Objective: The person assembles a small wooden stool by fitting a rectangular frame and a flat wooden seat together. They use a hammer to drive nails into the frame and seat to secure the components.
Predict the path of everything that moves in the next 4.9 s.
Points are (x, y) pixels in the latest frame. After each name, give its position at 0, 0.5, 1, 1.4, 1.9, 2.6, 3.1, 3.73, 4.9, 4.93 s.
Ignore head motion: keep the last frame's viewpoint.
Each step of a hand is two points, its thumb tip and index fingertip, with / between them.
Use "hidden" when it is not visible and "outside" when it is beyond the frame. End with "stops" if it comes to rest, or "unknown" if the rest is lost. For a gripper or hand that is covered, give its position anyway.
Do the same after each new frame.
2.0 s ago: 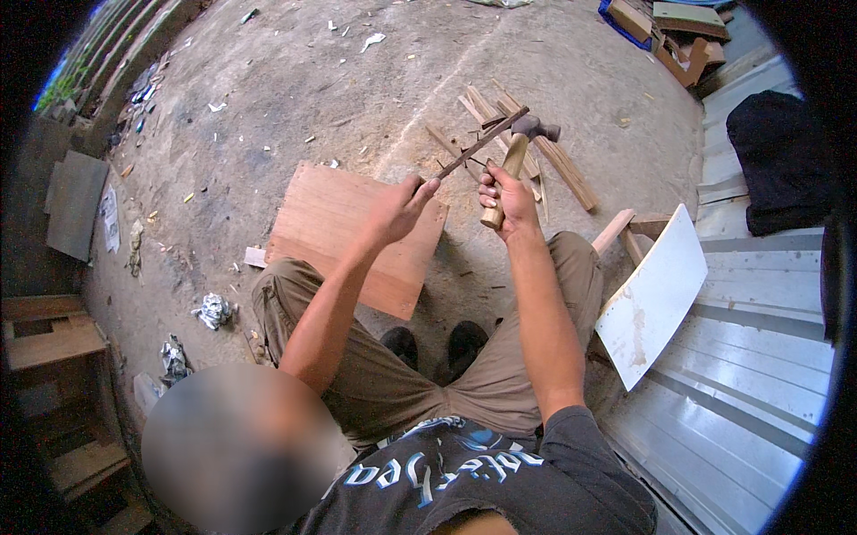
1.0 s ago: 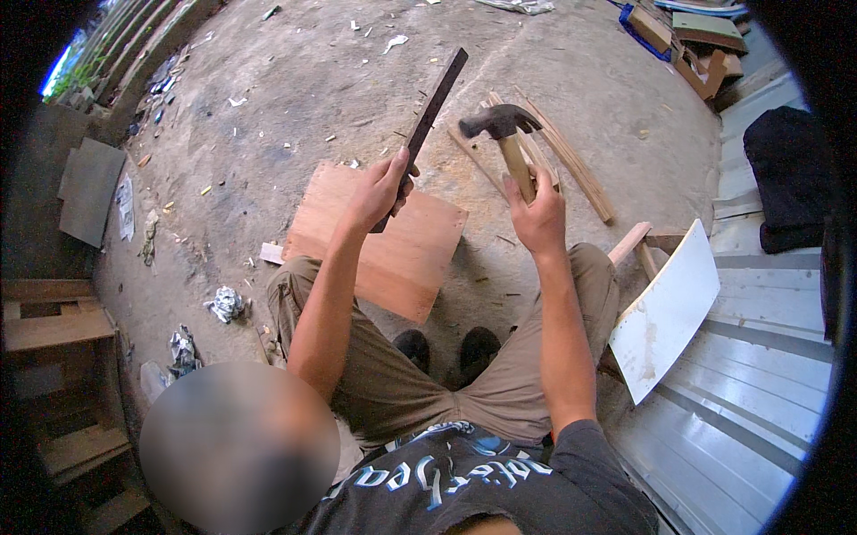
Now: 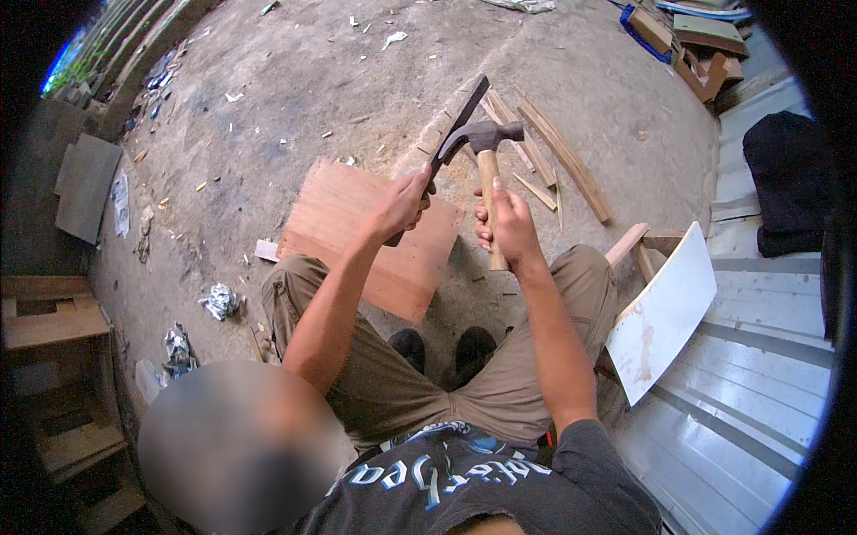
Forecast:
claw hammer with wooden handle: (489, 175) (475, 191) (506, 197) (532, 190) (518, 190) (588, 157) (591, 170) (576, 160) (487, 174) (487, 169)
dark wooden slat with nails: (438, 159) (419, 151) (339, 100) (409, 126) (417, 107) (471, 97) (478, 131) (418, 185) (390, 225) (388, 224)
left hand: (427, 166)/(431, 194) (395, 185)/(386, 175) (345, 130)/(336, 143) (434, 150)/(434, 158) (450, 150)/(443, 155) (466, 118)/(458, 135) (467, 151)/(451, 148) (398, 199)/(382, 189) (384, 242)/(367, 231) (384, 242)/(367, 232)
right hand: (495, 180)/(480, 196) (457, 215)/(465, 213) (488, 221)/(496, 220) (517, 215)/(518, 211) (501, 222)/(503, 214) (589, 154)/(570, 172) (574, 161)/(583, 168) (563, 162)/(574, 156) (488, 188)/(489, 155) (489, 185)/(491, 151)

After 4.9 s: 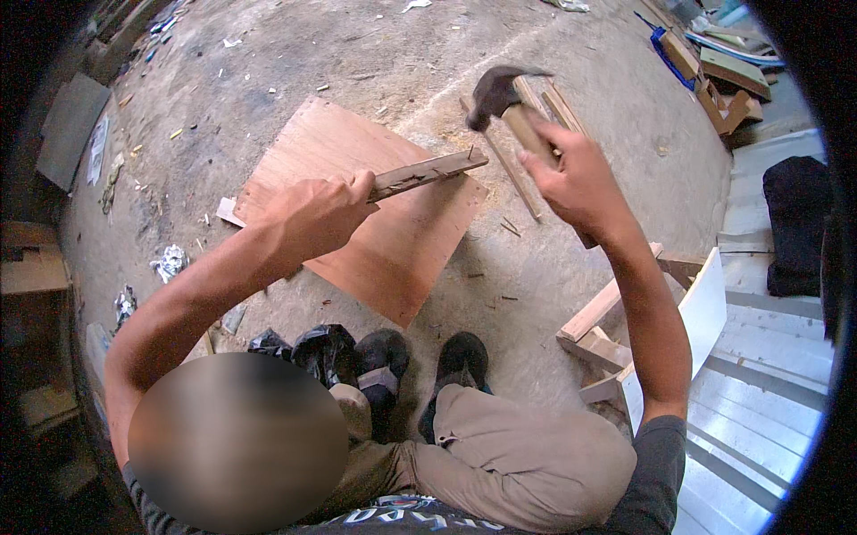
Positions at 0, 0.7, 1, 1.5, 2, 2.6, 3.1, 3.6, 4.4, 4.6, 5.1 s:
claw hammer with wooden handle: (526, 134) (539, 134) (526, 160) (555, 131) (532, 155) (520, 170) (565, 188) (470, 277) (498, 251) (495, 253) (515, 241)
dark wooden slat with nails: (382, 186) (386, 192) (384, 194) (382, 195) (381, 196) (380, 199) (380, 168) (383, 195) (387, 184) (403, 193) (403, 193)
left hand: (372, 209)/(352, 193) (374, 215)/(356, 199) (372, 217)/(352, 201) (374, 217)/(357, 200) (371, 217)/(354, 200) (370, 220)/(351, 204) (357, 193)/(345, 203) (340, 206)/(349, 224) (346, 203)/(352, 210) (360, 209)/(362, 213) (357, 216)/(354, 220)
right hand: (527, 152)/(532, 114) (537, 153)/(544, 118) (531, 177)/(534, 141) (546, 158)/(551, 120) (534, 170)/(531, 135) (525, 183)/(528, 147) (551, 196)/(555, 181) (472, 296)/(468, 271) (497, 271)/(494, 247) (494, 272)/(490, 252) (512, 254)/(512, 231)

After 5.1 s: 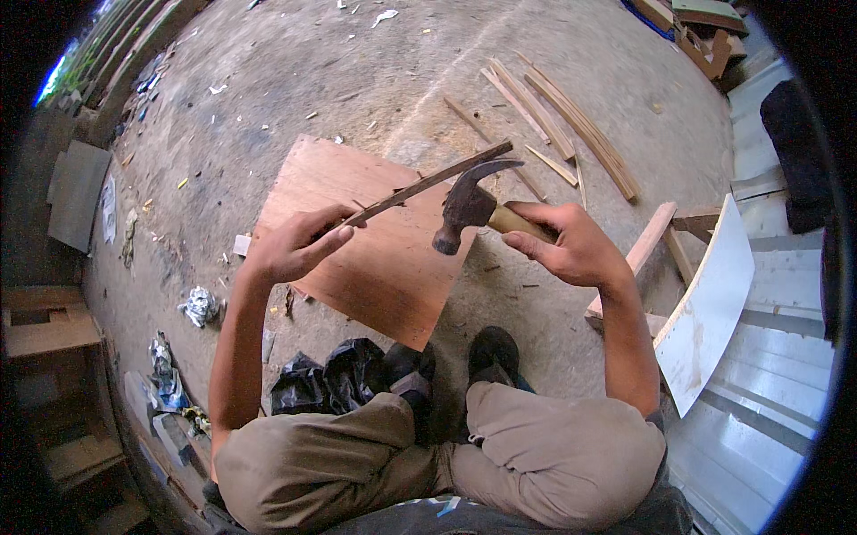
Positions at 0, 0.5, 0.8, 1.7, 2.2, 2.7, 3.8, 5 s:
claw hammer with wooden handle: (512, 225) (523, 245) (538, 247) (575, 175) (525, 250) (538, 235) (521, 247) (510, 198)
dark wooden slat with nails: (394, 199) (425, 212) (433, 211) (376, 153) (416, 205) (430, 201) (418, 201) (399, 161)
left hand: (352, 229)/(355, 234) (366, 246)/(362, 270) (369, 237)/(365, 261) (337, 196)/(350, 233) (353, 246)/(358, 257) (369, 244)/(368, 263) (351, 246)/(346, 266) (345, 208)/(334, 234)
right hand: (510, 237)/(507, 215) (527, 264)/(509, 228) (544, 268)/(529, 223) (575, 187)/(560, 156) (535, 280)/(512, 228) (544, 264)/(525, 209) (529, 277)/(509, 220) (519, 217)/(496, 171)

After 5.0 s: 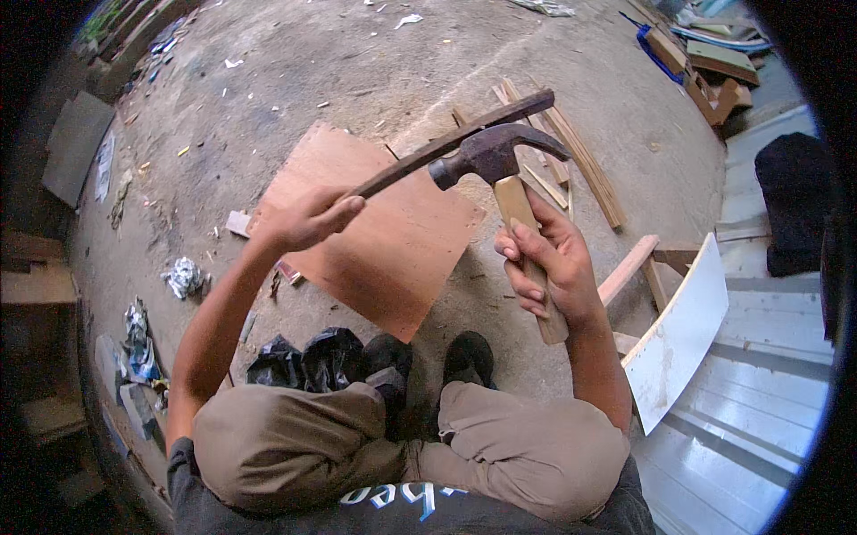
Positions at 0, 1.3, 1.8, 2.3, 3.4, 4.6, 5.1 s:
claw hammer with wooden handle: (516, 209) (535, 259) (556, 266) (557, 258) (546, 260) (545, 196) (533, 204)
dark wooden slat with nails: (415, 160) (410, 168) (454, 202) (461, 201) (484, 183) (481, 186) (478, 191)
left hand: (358, 196)/(341, 219) (388, 217)/(392, 205) (405, 224)/(417, 188) (419, 202)/(415, 194) (459, 198)/(455, 178) (459, 200)/(457, 181) (452, 206)/(453, 180)
right hand: (523, 225)/(506, 183) (525, 251)/(525, 265) (543, 251)/(548, 253) (549, 260)/(566, 252) (529, 247)/(536, 241) (522, 194)/(534, 190) (515, 198)/(528, 194)

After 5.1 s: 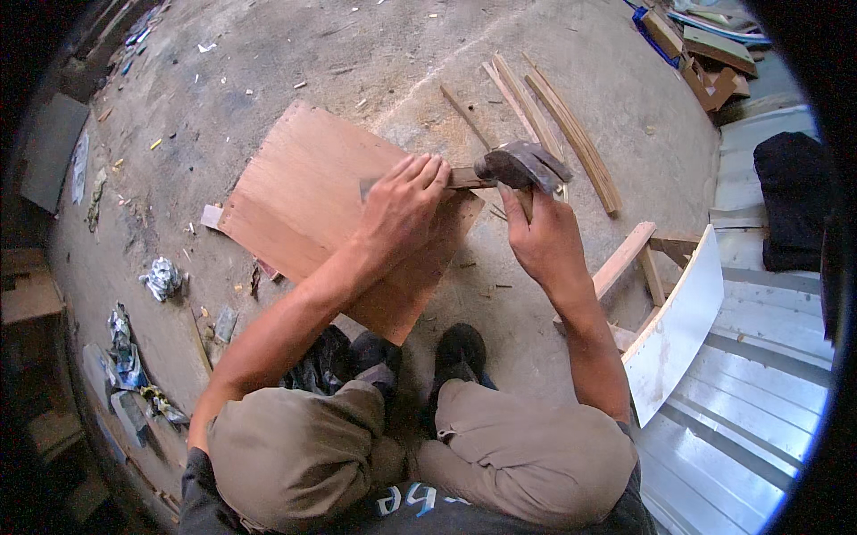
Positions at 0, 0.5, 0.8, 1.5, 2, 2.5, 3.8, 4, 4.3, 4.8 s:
claw hammer with wooden handle: (528, 193) (534, 214) (529, 250) (545, 263) (544, 248) (503, 226) (540, 190) (542, 210) (545, 265) (536, 264)
dark wooden slat with nails: (465, 177) (462, 177) (466, 176) (460, 175) (463, 174) (461, 172) (454, 178) (455, 179) (459, 155) (458, 157)
left hand: (435, 194)/(437, 165) (442, 194)/(439, 164) (441, 194)/(442, 162) (427, 204)/(440, 165) (426, 207)/(440, 168) (424, 206)/(439, 166) (433, 203)/(443, 166) (427, 206)/(438, 170) (410, 181)/(414, 165) (399, 176)/(392, 181)
right hand: (508, 187)/(521, 181) (514, 208)/(526, 187) (506, 234)/(517, 220) (507, 249)/(529, 226) (506, 238)/(522, 217) (492, 231)/(500, 200) (521, 192)/(518, 168) (524, 208)/(531, 198) (530, 249)/(529, 263) (520, 252)/(518, 266)

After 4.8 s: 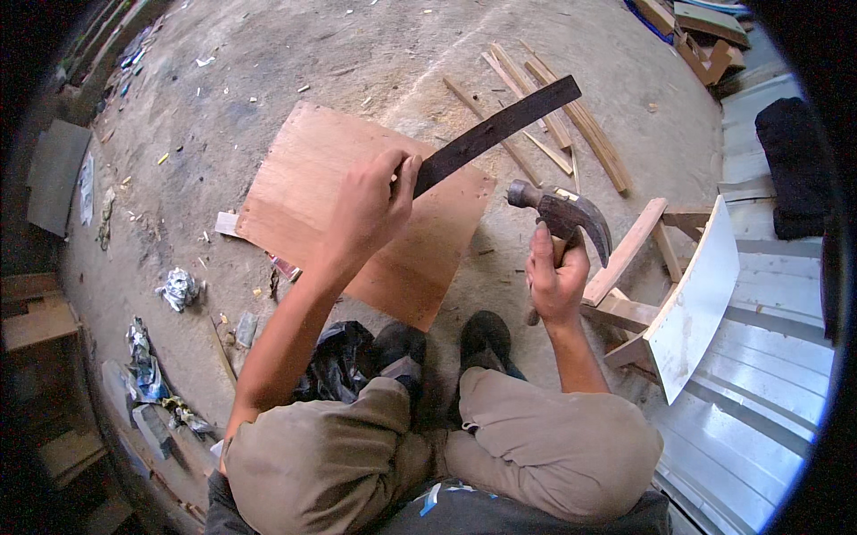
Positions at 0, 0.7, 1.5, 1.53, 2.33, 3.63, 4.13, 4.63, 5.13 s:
claw hammer with wooden handle: (557, 243) (594, 205) (517, 183) (515, 188) (525, 254) (554, 261) (533, 251) (549, 252) (542, 249)
dark wooden slat with nails: (473, 142) (421, 132) (389, 110) (386, 118) (427, 185) (426, 184) (431, 186) (431, 189) (430, 159)
left hand: (417, 164)/(410, 170) (372, 123)/(358, 117) (285, 17)/(286, 25) (275, 33)/(293, 44) (382, 71)/(386, 90) (386, 84)/(383, 91) (396, 86)/(388, 93) (396, 86)/(386, 94) (355, 76)/(349, 96)
right hand: (541, 232)/(540, 247) (559, 195)/(572, 176) (480, 178)/(488, 171) (478, 182)/(487, 174) (499, 258)/(507, 237) (510, 267)/(518, 244) (506, 250)/(516, 229) (517, 249)/(523, 230) (527, 226)/(542, 218)

